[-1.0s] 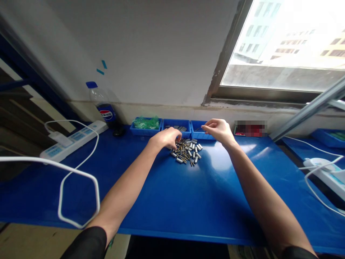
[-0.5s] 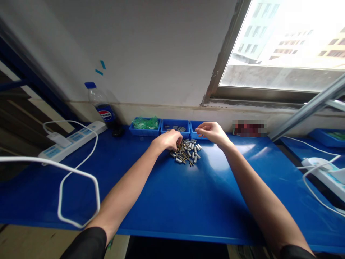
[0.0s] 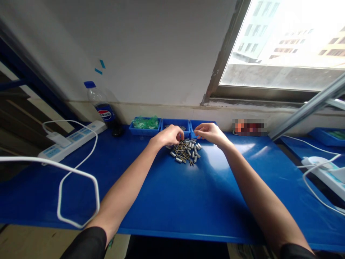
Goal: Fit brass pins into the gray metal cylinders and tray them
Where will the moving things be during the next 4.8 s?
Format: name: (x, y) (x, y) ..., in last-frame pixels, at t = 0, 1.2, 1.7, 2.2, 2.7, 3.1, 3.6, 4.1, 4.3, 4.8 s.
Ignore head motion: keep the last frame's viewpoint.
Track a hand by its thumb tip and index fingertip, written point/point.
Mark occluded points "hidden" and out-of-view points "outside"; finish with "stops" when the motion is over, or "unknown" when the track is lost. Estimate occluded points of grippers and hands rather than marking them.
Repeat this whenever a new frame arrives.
thin metal pin: hidden hidden (191, 136) (192, 135) (196, 129) hidden hidden hidden hidden hidden
left hand: (178, 144)/(183, 142) (176, 147)/(181, 145) (186, 135)/(191, 129) (182, 136)/(186, 132) (174, 129)/(176, 128) (168, 130)/(170, 129) (167, 133)/(168, 133) (163, 134)/(166, 133) (162, 135)/(165, 135) (163, 137)/(165, 137)
right hand: (194, 134)/(195, 133) (198, 131)/(197, 130) (192, 137)/(194, 137) (189, 136)/(196, 136) (195, 130)/(195, 129) (186, 126)/(180, 128) (184, 131)/(178, 133) (181, 126)/(178, 131) (181, 124)/(178, 128) (174, 133)/(174, 136)

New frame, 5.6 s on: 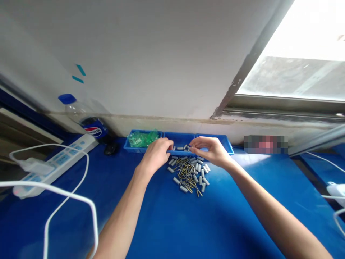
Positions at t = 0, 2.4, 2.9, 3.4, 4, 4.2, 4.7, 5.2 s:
thin metal pin: hidden hidden hidden hidden hidden (184, 161) (196, 160) (213, 147)
left hand: (170, 154)/(172, 152) (183, 173)/(186, 167) (181, 170)/(186, 165) (179, 170)/(187, 166) (176, 169)/(184, 166) (178, 168)/(185, 165) (197, 163)/(192, 158) (176, 166)/(179, 164)

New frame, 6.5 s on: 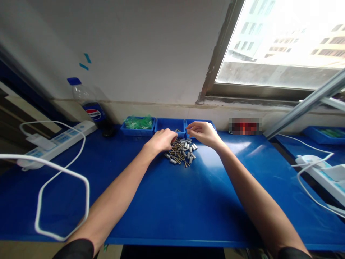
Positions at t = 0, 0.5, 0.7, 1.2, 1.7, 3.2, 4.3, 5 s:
thin metal pin: hidden hidden (175, 140) (180, 136) (197, 123) hidden hidden hidden
left hand: (168, 146)/(173, 144) (169, 143)/(177, 140) (172, 141)/(180, 140) (180, 138)/(177, 136) (170, 141)/(174, 139) (168, 144)/(172, 143) (166, 144)/(175, 144) (175, 142)/(177, 138)
right hand: (188, 133)/(187, 132) (189, 133)/(188, 133) (188, 134)/(187, 134) (182, 137)/(183, 136) (196, 126)/(196, 123) (198, 126)/(197, 123) (192, 130)/(191, 129) (183, 142)/(181, 139)

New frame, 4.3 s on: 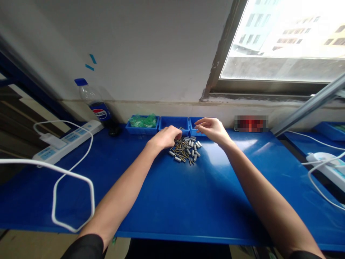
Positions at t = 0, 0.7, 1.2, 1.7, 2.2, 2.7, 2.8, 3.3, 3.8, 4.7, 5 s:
thin metal pin: hidden (183, 136) (199, 123) hidden hidden hidden hidden hidden hidden hidden hidden
thin metal pin: hidden hidden hidden hidden (184, 135) (199, 124) hidden hidden hidden hidden hidden
left hand: (170, 141)/(179, 141) (179, 139)/(181, 136) (173, 141)/(178, 139) (173, 141)/(180, 140) (182, 137)/(189, 128) (173, 139)/(179, 136) (174, 139)/(179, 135) (171, 137)/(177, 132) (182, 136)/(183, 131) (172, 143)/(180, 140) (180, 135)/(184, 131)
right hand: (197, 128)/(195, 126) (187, 139)/(185, 136) (199, 127)/(198, 124) (198, 128)/(196, 127) (189, 137)/(187, 133) (200, 125)/(198, 122) (200, 125)/(198, 121) (197, 129)/(194, 126) (186, 135)/(186, 133) (194, 128)/(193, 124) (190, 133)/(189, 131)

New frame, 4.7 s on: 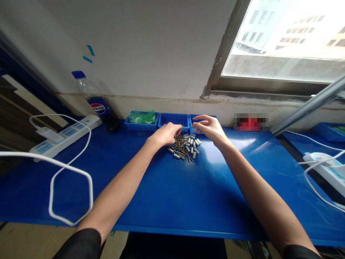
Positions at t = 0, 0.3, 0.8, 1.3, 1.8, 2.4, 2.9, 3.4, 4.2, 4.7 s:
thin metal pin: hidden (181, 131) (185, 129) (192, 123) hidden hidden hidden hidden hidden hidden
thin metal pin: hidden hidden hidden hidden (185, 128) (193, 123) hidden hidden hidden hidden
thin metal pin: hidden hidden hidden hidden hidden hidden hidden hidden (179, 124) (197, 116)
left hand: (172, 140)/(179, 137) (180, 132)/(184, 128) (181, 130)/(182, 129) (169, 141)/(177, 139) (183, 129)/(184, 125) (174, 139)/(177, 138) (171, 140)/(178, 139) (172, 139)/(177, 138) (181, 126)/(179, 122) (171, 141)/(176, 138)
right hand: (194, 125)/(192, 121) (190, 131)/(189, 128) (189, 128)/(189, 128) (193, 123)/(193, 121) (185, 133)/(185, 130) (193, 123)/(194, 123) (195, 123)/(194, 122) (192, 125)/(190, 125) (180, 124)/(181, 126) (196, 117)/(197, 117)

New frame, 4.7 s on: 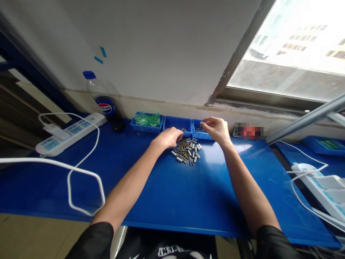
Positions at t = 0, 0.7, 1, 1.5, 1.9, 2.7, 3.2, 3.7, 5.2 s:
thin metal pin: hidden hidden hidden (187, 133) (195, 130) hidden hidden hidden hidden
thin metal pin: hidden hidden hidden hidden hidden (183, 142) (190, 133) (200, 126) hidden
left hand: (174, 145)/(179, 142) (174, 143)/(180, 142) (174, 143)/(181, 142) (181, 136)/(185, 134) (184, 139)/(185, 135) (178, 144)/(185, 142) (190, 134)/(188, 131) (174, 144)/(178, 141) (176, 143)/(182, 142)
right hand: (201, 124)/(201, 124) (196, 131)/(195, 130) (194, 134)/(194, 133) (190, 137)/(190, 134) (195, 131)/(195, 130) (195, 132)/(194, 131) (192, 135)/(192, 133) (200, 128)/(200, 125) (203, 126)/(202, 125)

